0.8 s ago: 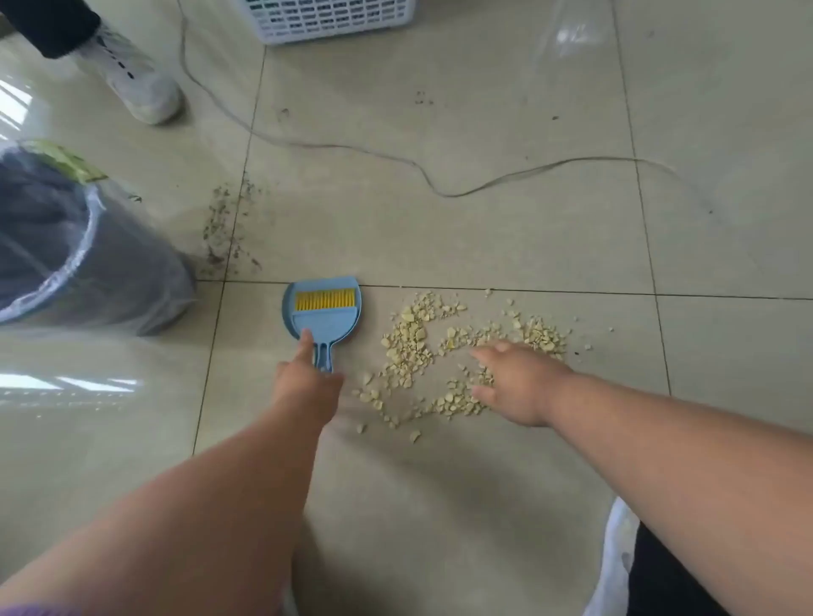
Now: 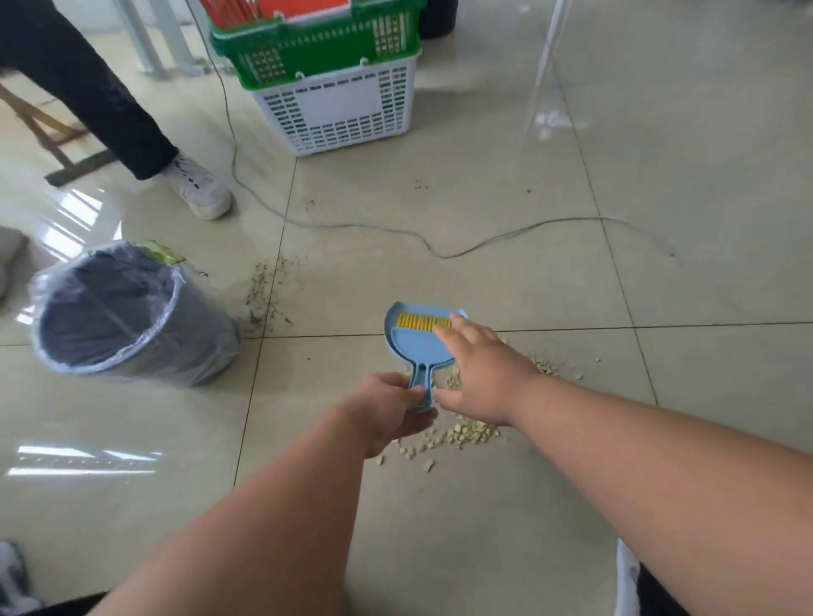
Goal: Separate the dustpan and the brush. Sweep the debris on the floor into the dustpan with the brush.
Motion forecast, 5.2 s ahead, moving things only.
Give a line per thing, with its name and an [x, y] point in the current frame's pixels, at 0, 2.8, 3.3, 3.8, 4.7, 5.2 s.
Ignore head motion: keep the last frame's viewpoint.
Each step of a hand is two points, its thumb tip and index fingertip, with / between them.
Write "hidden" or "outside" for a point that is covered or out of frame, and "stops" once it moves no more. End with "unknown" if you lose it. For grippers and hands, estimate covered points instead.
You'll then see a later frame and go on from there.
blue dustpan: [417, 343] [331, 477] [354, 483] [334, 468] [343, 450] [348, 449]
small blue brush with yellow bristles: [422, 333] [446, 429] [452, 483] [426, 440] [429, 403] [404, 358]
left hand: [421, 394]/[426, 396] [284, 498]/[281, 513] [303, 496]/[307, 506] [291, 497]/[294, 503] [302, 477]/[305, 484] [306, 481]/[306, 490]
right hand: [434, 393]/[440, 321] [464, 425]/[456, 410] [467, 465]/[454, 451] [442, 424]/[431, 417] [445, 385]/[448, 385] [418, 356]/[437, 361]

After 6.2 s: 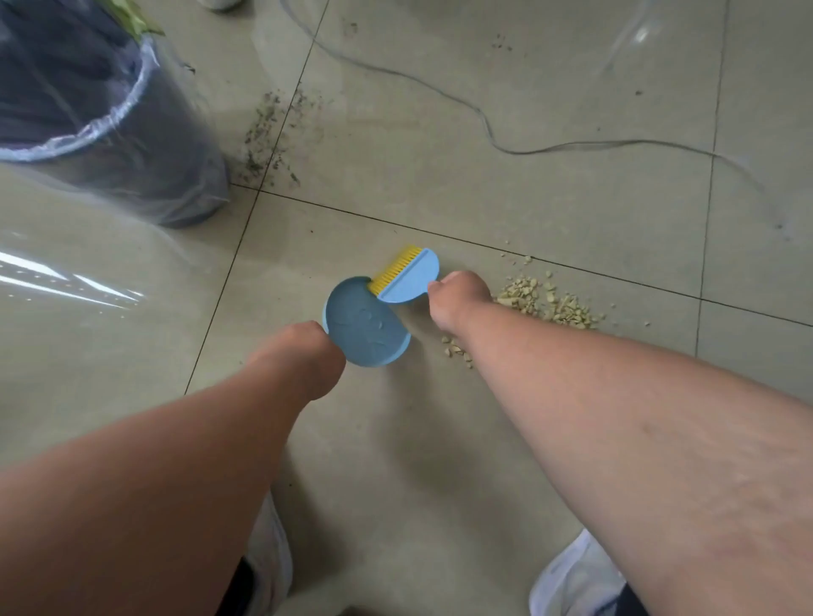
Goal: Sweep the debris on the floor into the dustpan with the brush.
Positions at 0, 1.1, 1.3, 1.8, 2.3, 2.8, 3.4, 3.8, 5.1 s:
blue dustpan: [365, 324] [383, 341] [405, 332] [409, 314] [404, 332] [409, 325] [417, 326] [423, 318] [422, 333]
small blue brush with yellow bristles: [405, 276] [471, 341] [507, 287] [512, 260] [495, 298] [562, 247] [520, 291] [637, 289] [552, 320]
left hand: [317, 350]/[316, 357] [335, 351]/[320, 365] [358, 340]/[343, 357] [360, 323]/[346, 343] [359, 341]/[342, 356] [365, 333]/[347, 354] [370, 334]/[353, 352] [376, 323]/[358, 340] [376, 335]/[358, 352]
right hand: [434, 281]/[437, 293] [499, 330]/[512, 334] [536, 282]/[540, 290] [527, 289]/[516, 297] [517, 322]/[508, 337] [592, 259]/[585, 264] [539, 309]/[540, 305] [653, 324]/[648, 307] [576, 364]/[569, 326]

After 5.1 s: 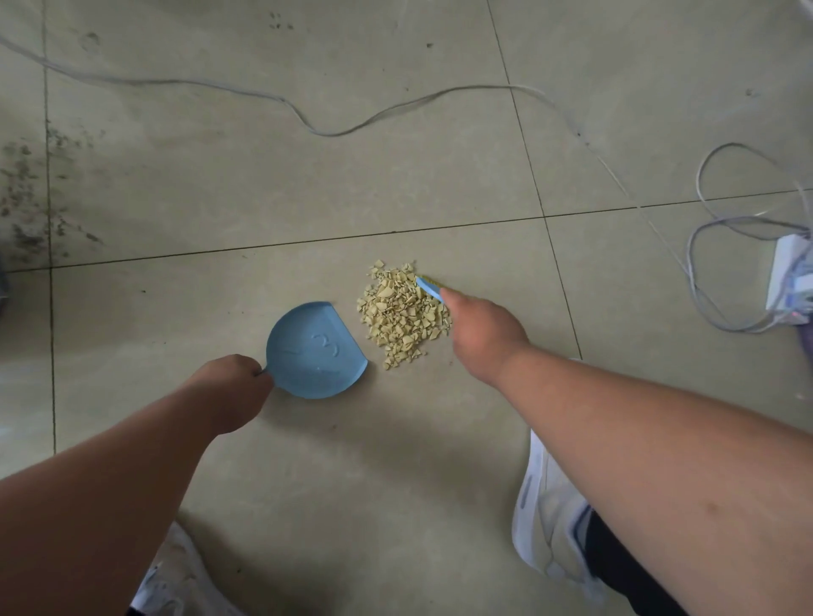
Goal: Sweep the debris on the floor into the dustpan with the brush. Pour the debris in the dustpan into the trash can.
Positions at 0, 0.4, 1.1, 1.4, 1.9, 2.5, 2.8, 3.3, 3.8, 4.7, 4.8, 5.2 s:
blue dustpan: [314, 351] [316, 357] [322, 342] [330, 340] [328, 343] [279, 345] [274, 335] [311, 351] [335, 343] [351, 366] [349, 367] [358, 348]
small blue brush with yellow bristles: [429, 288] [490, 298] [423, 261] [365, 297] [412, 262] [315, 293] [280, 340] [441, 274] [342, 344] [377, 340] [368, 347] [368, 317]
pile of pale yellow debris: [400, 312] [400, 312] [400, 312] [400, 312] [400, 312] [400, 312] [400, 312] [400, 312] [400, 312] [400, 312] [400, 312] [349, 372]
left hand: [264, 375]/[251, 401] [265, 381]/[257, 406] [274, 366]/[258, 393] [287, 361]/[274, 390] [286, 368]/[273, 395] [217, 396]/[220, 415] [227, 386]/[226, 407] [252, 373]/[246, 386] [285, 373]/[279, 387] [299, 389]/[293, 397] [301, 390]/[294, 399] [298, 366]/[303, 365]
right hand: [464, 320]/[446, 287] [507, 329]/[499, 297] [434, 278]/[426, 254] [383, 333]/[365, 310] [445, 291]/[427, 267] [336, 328]/[316, 306] [321, 367]/[300, 351] [462, 303]/[454, 276] [367, 384]/[351, 363] [379, 394]/[375, 353] [369, 401]/[363, 358] [380, 322]/[375, 314]

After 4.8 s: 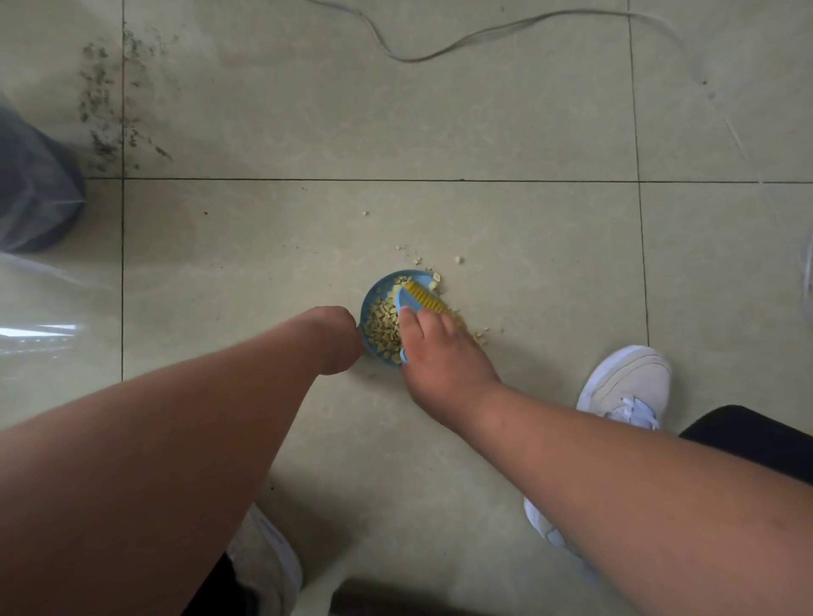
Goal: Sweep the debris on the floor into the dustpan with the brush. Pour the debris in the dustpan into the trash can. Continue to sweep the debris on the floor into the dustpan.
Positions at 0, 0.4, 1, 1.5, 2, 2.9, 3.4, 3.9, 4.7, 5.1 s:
blue dustpan: [396, 318] [410, 300] [379, 144] outside outside outside outside outside [291, 283] [218, 210]
small blue brush with yellow bristles: [420, 300] [429, 267] [481, 20] hidden outside outside outside outside [505, 141] [510, 98]
pile of pale yellow debris: [387, 324] [409, 307] [382, 155] outside outside [110, 212] stops
gray trash can with plastic liner: [34, 185] [34, 185] [34, 185] [34, 185] [34, 185] outside outside [6, 213] stops
left hand: [347, 333]/[339, 341] [348, 309]/[352, 309] [185, 187]/[182, 220] outside outside outside outside outside [233, 373]/[254, 386] [201, 288]/[209, 307]
right hand: [415, 356]/[413, 311] [442, 274]/[436, 266] outside unknown

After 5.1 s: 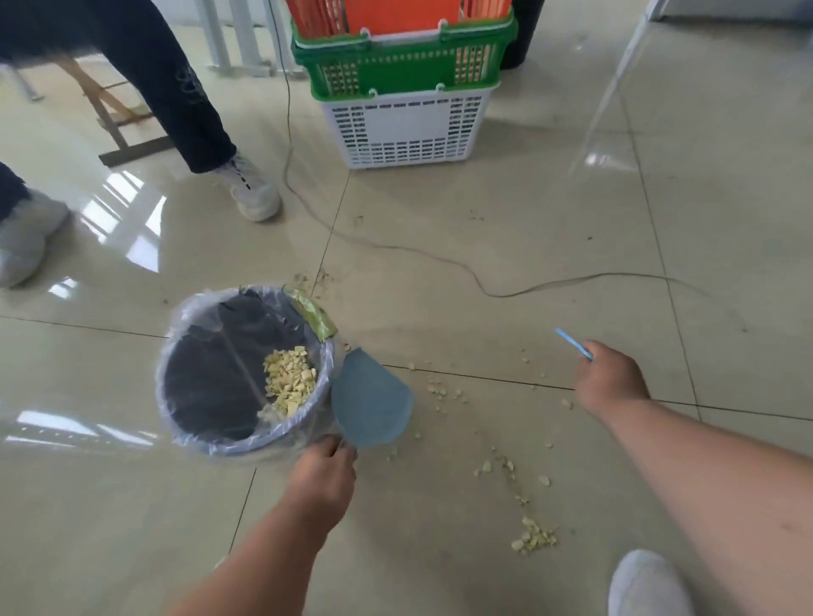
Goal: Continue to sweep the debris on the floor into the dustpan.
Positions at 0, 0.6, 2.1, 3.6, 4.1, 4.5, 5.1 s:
blue dustpan: [370, 400] [328, 375] [319, 442] [302, 483] [354, 454] [390, 476] [398, 484]
small blue brush with yellow bristles: [573, 343] [495, 388] [411, 406] [415, 457] [441, 339] [492, 477] [517, 405]
left hand: [346, 453]/[350, 470] [305, 414]/[301, 435] [292, 469]/[290, 496] [266, 515]/[259, 530] [316, 482]/[310, 496] [340, 494]/[340, 508] [348, 504]/[349, 518]
right hand: [587, 362]/[583, 367] [506, 402]/[504, 393] [437, 428]/[426, 423] [453, 470]/[444, 476] [471, 357]/[448, 342] [537, 511]/[512, 506] [541, 443]/[516, 415]

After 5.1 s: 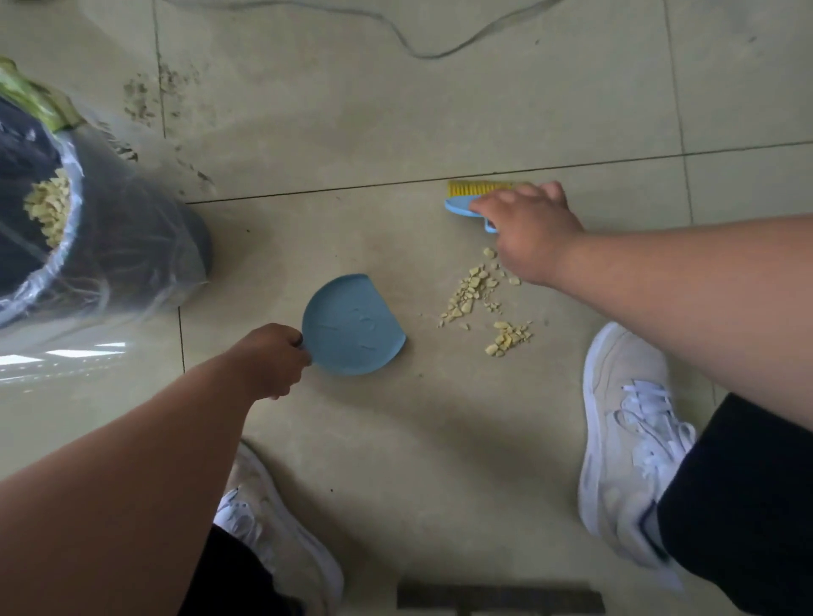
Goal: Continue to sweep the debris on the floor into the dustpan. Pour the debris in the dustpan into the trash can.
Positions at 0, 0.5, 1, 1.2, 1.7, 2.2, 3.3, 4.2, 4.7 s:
blue dustpan: [351, 325] [377, 317] [380, 336] [409, 328] [431, 334] [425, 336] [386, 332] outside outside
small blue brush with yellow bristles: [475, 199] [506, 237] [512, 257] [480, 305] [561, 281] [456, 332] [405, 303] outside outside
left hand: [298, 359]/[303, 373] [327, 334]/[314, 353] [329, 351]/[327, 373] [358, 342]/[357, 360] [368, 340]/[366, 359] [367, 353]/[369, 368] [324, 358]/[324, 369] outside outside
right hand: [509, 239]/[476, 214] [540, 289]/[511, 256] [524, 311]/[505, 272] [498, 356]/[473, 324] [569, 328]/[557, 295] [490, 376]/[460, 343] [424, 292]/[421, 297] outside outside

